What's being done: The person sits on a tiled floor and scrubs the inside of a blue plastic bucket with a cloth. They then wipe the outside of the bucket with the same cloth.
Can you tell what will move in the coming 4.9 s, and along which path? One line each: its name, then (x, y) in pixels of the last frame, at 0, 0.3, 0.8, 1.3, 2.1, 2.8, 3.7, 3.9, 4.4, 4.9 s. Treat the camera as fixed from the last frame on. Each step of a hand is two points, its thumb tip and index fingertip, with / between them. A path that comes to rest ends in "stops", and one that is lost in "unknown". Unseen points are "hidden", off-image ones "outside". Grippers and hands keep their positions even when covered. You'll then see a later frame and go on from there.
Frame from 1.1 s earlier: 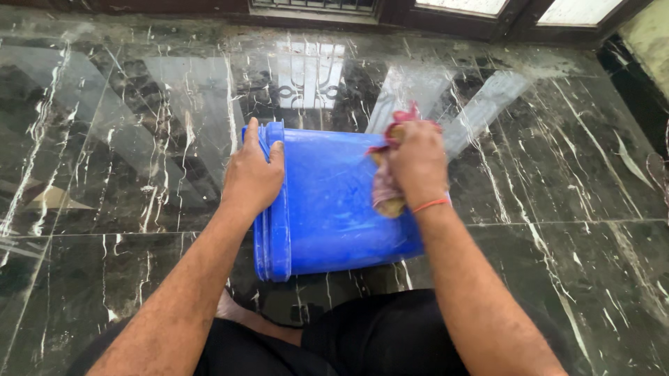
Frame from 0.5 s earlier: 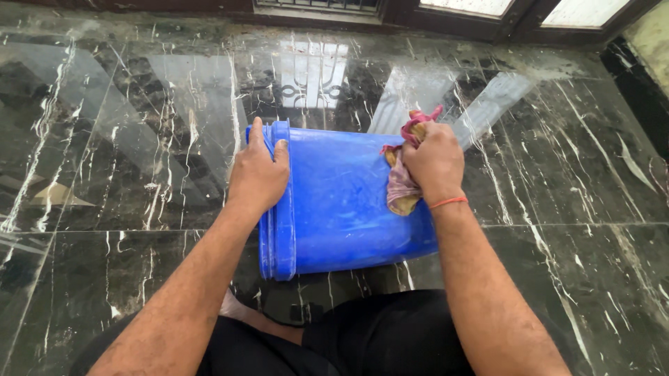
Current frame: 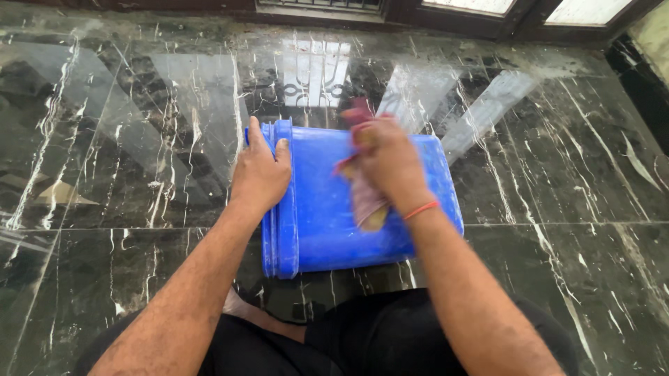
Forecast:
pink and yellow cloth: (365, 167) (379, 167) (394, 163) (379, 166) (387, 166) (378, 170) (345, 176) (418, 158) (373, 170) (335, 187)
left hand: (283, 142)/(244, 118) (287, 141)/(260, 134) (288, 140)/(254, 126) (286, 140)/(254, 123) (285, 139)/(266, 120) stops
right hand: (363, 143)/(358, 137) (376, 144)/(377, 131) (391, 136)/(400, 123) (372, 143)/(367, 129) (379, 141)/(385, 130) (371, 140)/(373, 133) (347, 155)/(340, 145) (419, 130)/(424, 122) (370, 140)/(369, 131) (327, 171)/(325, 149)

